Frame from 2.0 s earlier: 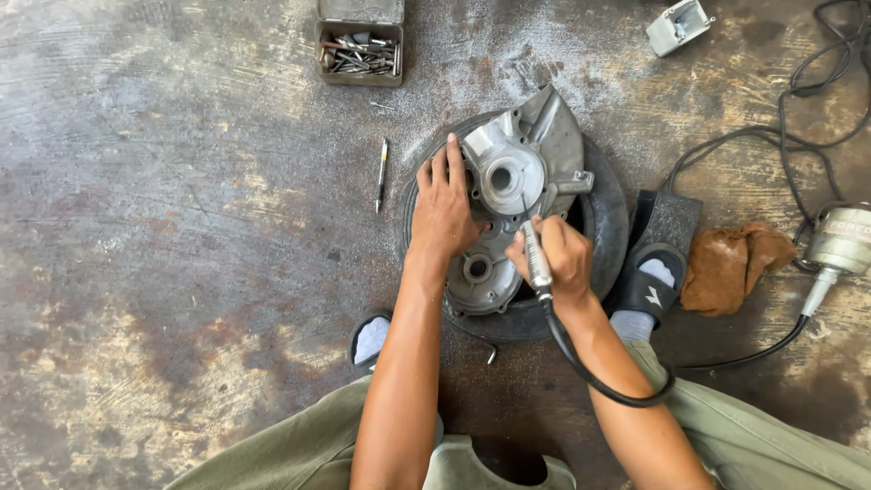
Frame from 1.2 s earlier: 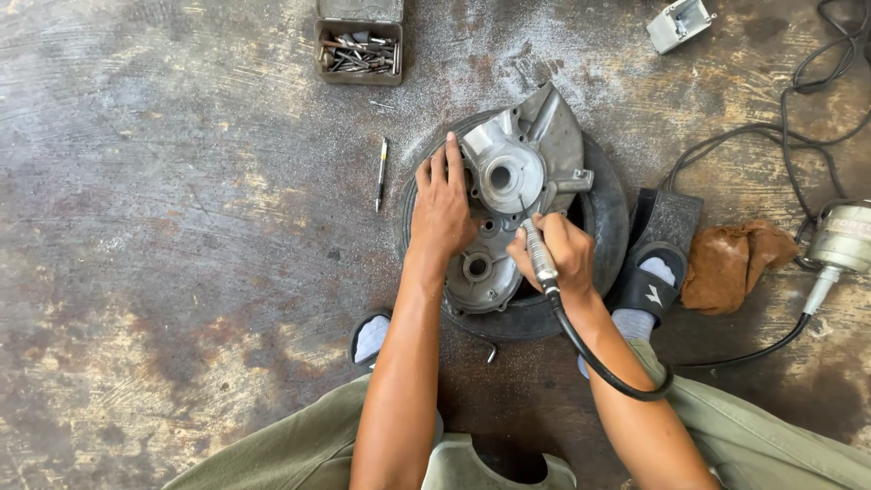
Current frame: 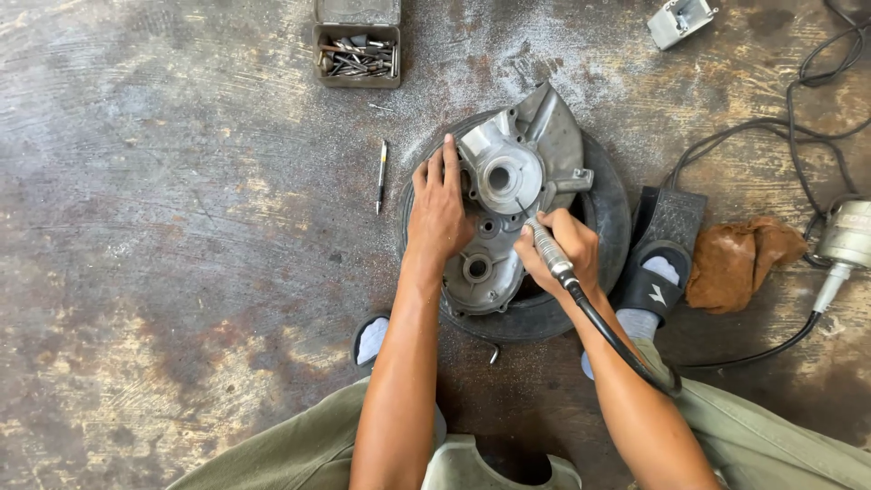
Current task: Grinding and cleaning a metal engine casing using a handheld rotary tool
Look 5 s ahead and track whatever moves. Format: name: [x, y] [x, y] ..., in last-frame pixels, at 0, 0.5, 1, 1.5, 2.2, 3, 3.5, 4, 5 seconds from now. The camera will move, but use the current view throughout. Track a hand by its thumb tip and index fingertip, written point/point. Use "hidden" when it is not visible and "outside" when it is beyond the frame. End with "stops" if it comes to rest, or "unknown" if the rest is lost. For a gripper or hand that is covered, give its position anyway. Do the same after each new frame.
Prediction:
silver rotary tool handpiece with flexible shaft: [548, 248] [612, 193] [607, 186] [588, 200] [583, 216] [564, 231] [555, 231] [546, 216] [548, 206]
left hand: [475, 219]/[445, 140] [467, 208]/[455, 137] stops
right hand: [528, 228]/[540, 226] [579, 185]/[577, 198] [573, 184]/[571, 196] [550, 193]/[551, 204] [549, 209]/[553, 208] [532, 217]/[544, 217] [519, 216]/[532, 210] [512, 198]/[528, 196] [518, 190]/[528, 185]

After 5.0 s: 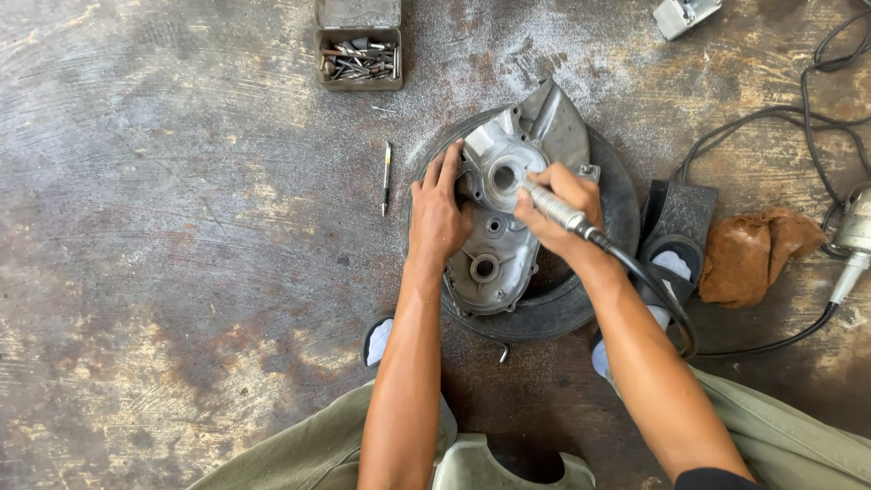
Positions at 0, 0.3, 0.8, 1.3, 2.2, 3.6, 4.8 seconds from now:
silver rotary tool handpiece with flexible shaft: [553, 206] [557, 199] [567, 192] [576, 185] [586, 176] [602, 191] [582, 191]
right hand: [521, 190]/[532, 185] [526, 185]/[535, 179] [530, 177]/[542, 173] [542, 170]/[551, 168] [549, 164]/[563, 163] [566, 176]/[579, 172] [548, 176]/[559, 172]

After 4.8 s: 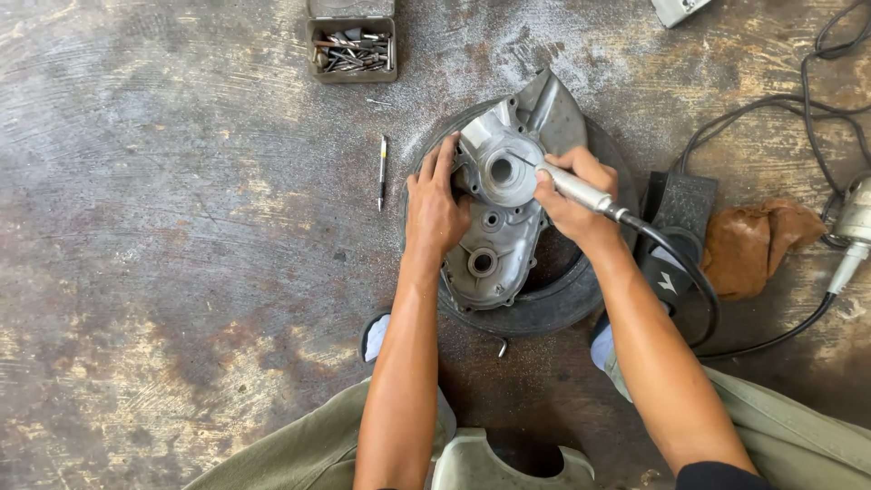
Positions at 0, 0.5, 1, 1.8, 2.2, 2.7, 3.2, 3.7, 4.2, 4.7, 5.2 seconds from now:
silver rotary tool handpiece with flexible shaft: [574, 188] [565, 189] [558, 191] [549, 197] [543, 209] [549, 206] [556, 218] [570, 212] [574, 215] [573, 215] [593, 200]
right hand: [541, 173]/[551, 168] [530, 174]/[540, 169] [526, 176]/[534, 172] [520, 183]/[529, 177] [509, 198]/[523, 191] [511, 198]/[527, 190] [520, 206]/[533, 200] [531, 205]/[545, 200] [534, 208]/[548, 202] [534, 210]/[549, 201] [555, 193]/[569, 184]

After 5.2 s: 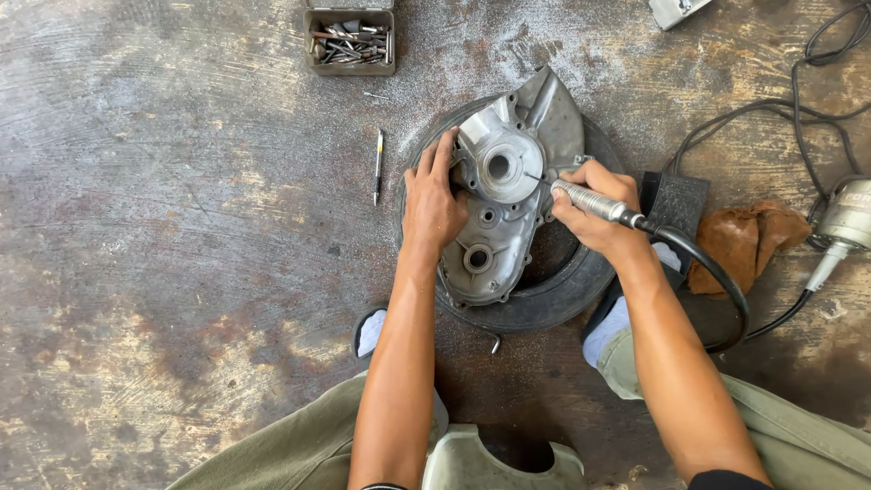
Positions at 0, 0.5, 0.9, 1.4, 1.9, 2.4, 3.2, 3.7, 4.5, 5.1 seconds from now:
silver rotary tool handpiece with flexible shaft: [589, 200] [585, 203] [582, 201] [582, 198] [581, 201] [576, 205] [536, 250] [530, 249] [537, 242] [593, 236]
left hand: [460, 196]/[452, 130] [461, 197]/[452, 131] [460, 196]/[452, 129] [461, 196]/[450, 128] [461, 194]/[451, 127] [460, 192]/[449, 124] [485, 205]/[443, 127] [474, 210]/[443, 130] [467, 211]/[440, 131] [485, 193]/[466, 130]
right hand: [552, 192]/[566, 184] [549, 192]/[564, 186] [548, 192]/[563, 183] [547, 188]/[563, 182] [547, 191]/[561, 183] [543, 197]/[558, 188] [520, 225]/[532, 226] [522, 217]/[529, 225] [522, 215]/[535, 215] [571, 207]/[582, 200]

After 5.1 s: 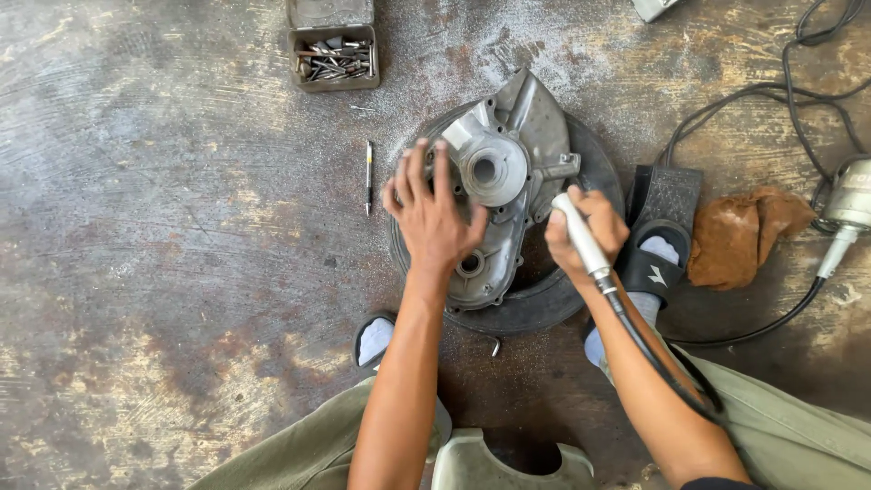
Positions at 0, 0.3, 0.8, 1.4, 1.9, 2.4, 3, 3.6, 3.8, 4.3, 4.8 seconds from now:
silver rotary tool handpiece with flexible shaft: [581, 235] [634, 209] [648, 203] [595, 227] [572, 224] [572, 220] stops
left hand: [469, 199]/[442, 140] [497, 186]/[465, 125] [495, 163]/[452, 122] [494, 170]/[465, 117] [545, 213]/[477, 133] [547, 222]/[476, 136] [546, 220]/[473, 136] stops
right hand: [556, 208]/[569, 199] [617, 178]/[619, 169] [632, 174]/[635, 162] [569, 203]/[577, 189] [548, 204]/[556, 195] [549, 201]/[554, 193] stops

